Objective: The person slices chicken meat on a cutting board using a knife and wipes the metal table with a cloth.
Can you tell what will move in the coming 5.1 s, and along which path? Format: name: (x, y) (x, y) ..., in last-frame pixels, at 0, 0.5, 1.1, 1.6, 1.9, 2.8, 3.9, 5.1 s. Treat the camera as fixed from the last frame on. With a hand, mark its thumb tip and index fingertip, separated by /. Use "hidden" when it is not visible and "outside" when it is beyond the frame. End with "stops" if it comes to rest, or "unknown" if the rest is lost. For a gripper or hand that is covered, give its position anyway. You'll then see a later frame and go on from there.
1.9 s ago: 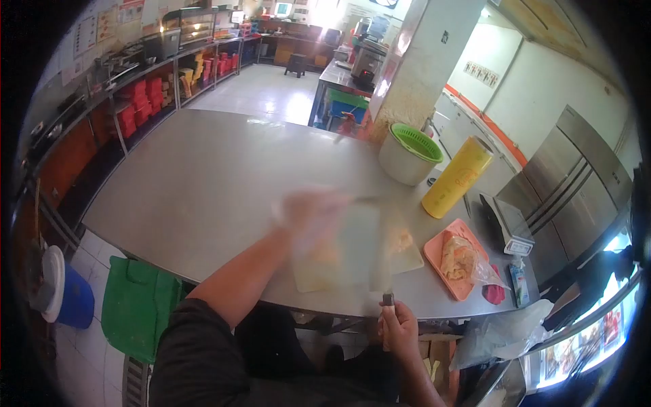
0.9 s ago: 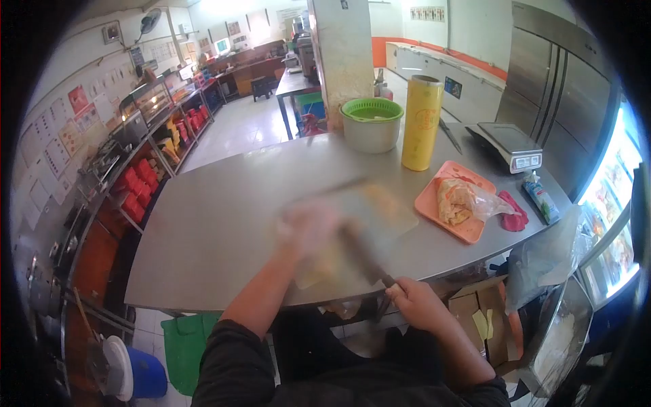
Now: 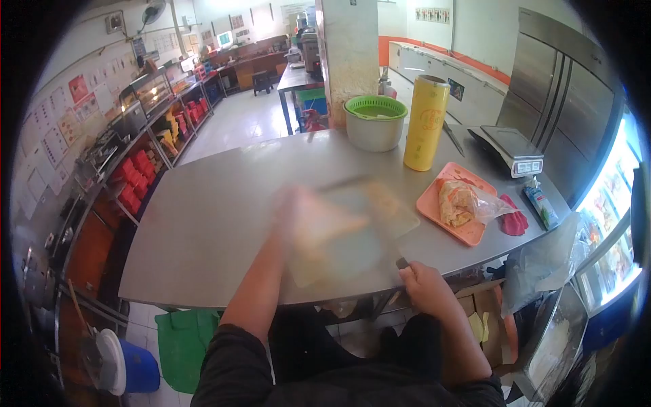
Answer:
large kitchen knife with dark handle: (388, 244) (380, 252) (408, 237) (391, 244) (398, 231) (414, 240) (391, 233) (333, 219)
large piece of raw chicken with skin: (325, 224) (311, 219) (338, 196) (325, 242) (332, 212) (309, 219) (334, 238) (323, 255)
left hand: (304, 192)/(299, 192) (295, 192)/(298, 193) (315, 166)/(322, 168) (291, 210)/(301, 211) (323, 192)/(327, 193) (314, 169)/(314, 157) (302, 229)/(301, 220) (320, 242)/(324, 237)
right hand: (404, 270)/(409, 277) (391, 272)/(396, 276) (423, 272)/(424, 276) (411, 270)/(412, 272) (415, 265)/(415, 266) (431, 272)/(429, 270) (411, 264)/(414, 261) (348, 253)/(356, 250)

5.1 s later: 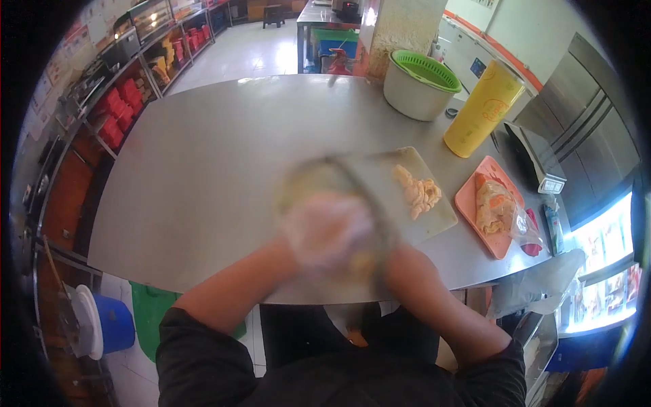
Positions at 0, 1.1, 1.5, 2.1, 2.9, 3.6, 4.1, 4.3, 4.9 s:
large kitchen knife with dark handle: (371, 206) (337, 184) (389, 242) (370, 219) (416, 246) (374, 221) (347, 195) (364, 211) (359, 203)
large piece of raw chicken with skin: (354, 254) (354, 247) (353, 245) (359, 255) (360, 243) (357, 248) (363, 247) stops
left hand: (353, 236)/(357, 229) (348, 223)/(351, 216) (340, 220)/(338, 214) (352, 239)/(363, 231) (342, 232)/(336, 228) (355, 228)/(335, 224) (347, 242)/(341, 236) (342, 241)/(336, 235) (343, 241)/(334, 236)
right hand: (386, 256)/(394, 252) (374, 223)/(376, 217) (412, 280)/(422, 276) (396, 261)/(405, 257) (439, 285)/(449, 280) (392, 267)/(402, 263) (379, 227)/(380, 224) (396, 249)/(397, 244) (388, 244)/(387, 238)

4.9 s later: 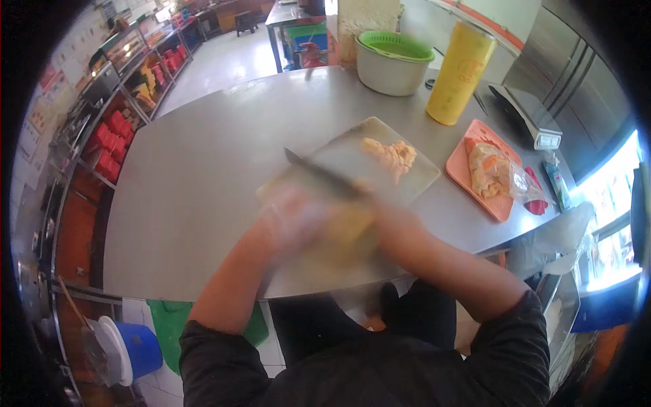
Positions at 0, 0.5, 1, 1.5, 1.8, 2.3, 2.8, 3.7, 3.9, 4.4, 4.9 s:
large kitchen knife with dark handle: (331, 179) (394, 237) (416, 202) (435, 188) (455, 193) (422, 199) (368, 199) (414, 238) (419, 245) (395, 225) (343, 184)
large piece of raw chicken with skin: (346, 224) (332, 215) (313, 197) (335, 185) (379, 167) (339, 225) (344, 217) (345, 220) (340, 224) (341, 233) (337, 233)
left hand: (323, 222)/(314, 218) (309, 181)/(299, 188) (298, 161)/(296, 164) (314, 130)/(322, 137) (333, 132)/(346, 157) (307, 244)/(285, 249) (348, 220)/(340, 214) (346, 222)/(334, 223) (333, 235)/(317, 233) (349, 233)/(333, 235) (335, 237)/(328, 227)
right hand: (368, 217)/(368, 212) (431, 274)/(445, 267) (441, 239)/(451, 232) (444, 221)/(446, 226) (455, 221)/(455, 228) (441, 241)/(443, 238) (405, 241)/(408, 236) (448, 270)/(456, 263) (451, 276)/(460, 269) (424, 261)/(432, 256) (378, 220)/(377, 214)

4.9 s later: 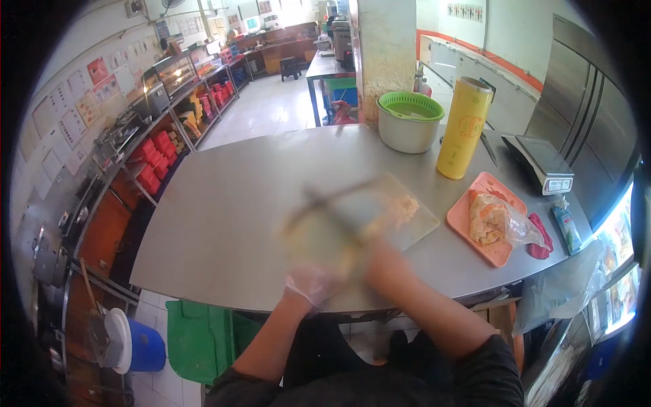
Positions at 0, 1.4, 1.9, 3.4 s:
large kitchen knife with dark handle: (346, 226) (369, 241) (393, 292) (391, 251)
left hand: (336, 267)/(332, 259) (314, 266)/(311, 268) (319, 270)/(315, 269) (317, 274)/(315, 269)
right hand: (371, 257)/(372, 252) (388, 279)/(391, 274) (433, 330)/(435, 324) (407, 276)/(418, 274)

